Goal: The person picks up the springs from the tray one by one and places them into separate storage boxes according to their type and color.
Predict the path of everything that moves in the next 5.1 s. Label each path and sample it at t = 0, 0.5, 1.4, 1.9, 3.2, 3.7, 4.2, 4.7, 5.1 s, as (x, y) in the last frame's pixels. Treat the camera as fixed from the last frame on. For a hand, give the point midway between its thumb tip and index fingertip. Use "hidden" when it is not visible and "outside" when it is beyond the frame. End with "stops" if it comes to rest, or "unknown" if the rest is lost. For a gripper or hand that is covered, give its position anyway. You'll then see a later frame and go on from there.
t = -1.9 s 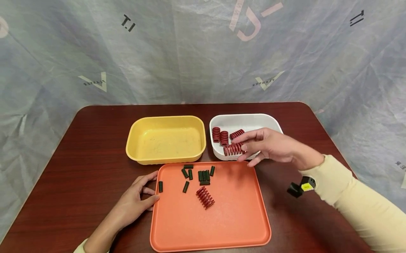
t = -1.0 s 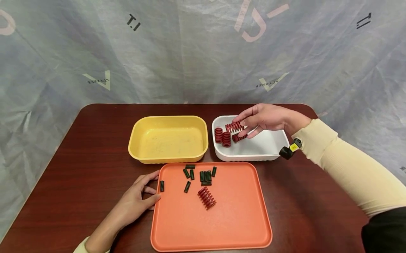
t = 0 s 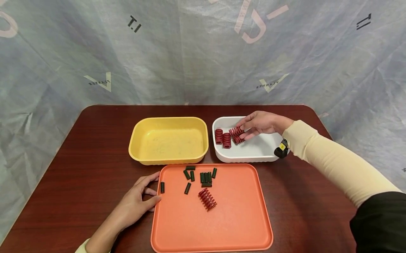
left hand: (162, 186) (162, 185) (161, 186) (162, 186) (161, 185) (162, 185) (162, 186) (160, 180) (172, 183)
right hand: (240, 128) (241, 127) (251, 139) (261, 157) (258, 185) stops

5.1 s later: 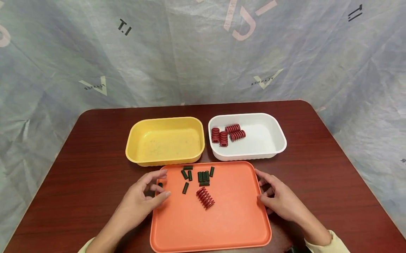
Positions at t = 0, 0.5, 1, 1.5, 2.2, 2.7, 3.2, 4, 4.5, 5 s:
small dark green spring: (185, 188) (185, 188) (185, 188) (185, 187) (182, 183) (170, 161) (167, 140) (168, 133) (170, 136) (169, 139)
left hand: (169, 183) (185, 185) (188, 186) (185, 184) (184, 180) (173, 158) (168, 137) (170, 131) (172, 134) (171, 137)

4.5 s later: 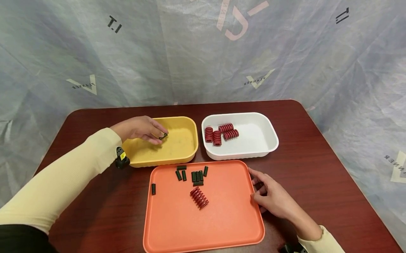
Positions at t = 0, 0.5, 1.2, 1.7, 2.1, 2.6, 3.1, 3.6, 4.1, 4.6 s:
left hand: (165, 134) (164, 137) (163, 133) (169, 137) (178, 161) (181, 178) (178, 177) (181, 179) stops

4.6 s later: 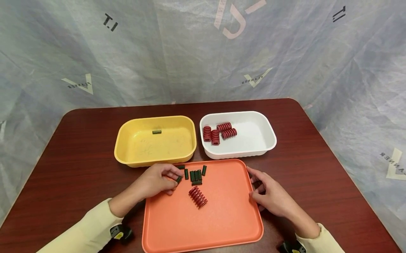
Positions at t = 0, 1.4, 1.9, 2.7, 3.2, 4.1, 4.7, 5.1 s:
small dark green spring: (178, 181) (168, 144) (164, 131) (160, 127) (161, 128) (163, 137) (190, 146) (190, 146)
left hand: (179, 181) (168, 144) (164, 131) (160, 126) (162, 128) (165, 133) (163, 129) (168, 139)

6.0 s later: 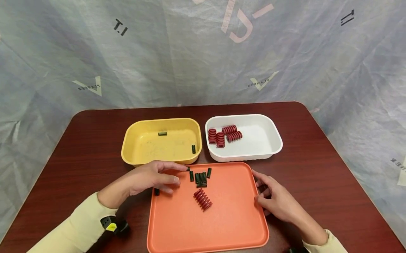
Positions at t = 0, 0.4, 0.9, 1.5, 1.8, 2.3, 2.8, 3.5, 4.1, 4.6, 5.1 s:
small dark green spring: (188, 169) (188, 170) (189, 173) (191, 176) (190, 178) (189, 177) (188, 170) (176, 144) (171, 132) (171, 131) (170, 136)
left hand: (183, 176) (183, 177) (189, 176) (193, 177) (192, 179) (190, 178) (188, 171) (176, 142) (171, 130) (173, 129) (173, 133)

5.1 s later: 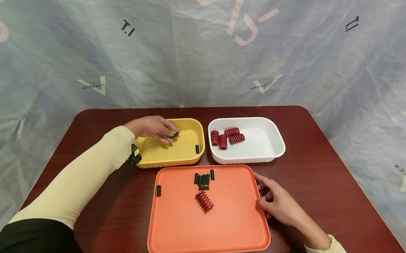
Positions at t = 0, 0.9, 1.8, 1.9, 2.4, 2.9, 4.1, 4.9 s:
left hand: (176, 133) (175, 134) (188, 146) (192, 153) (196, 170) (198, 178) stops

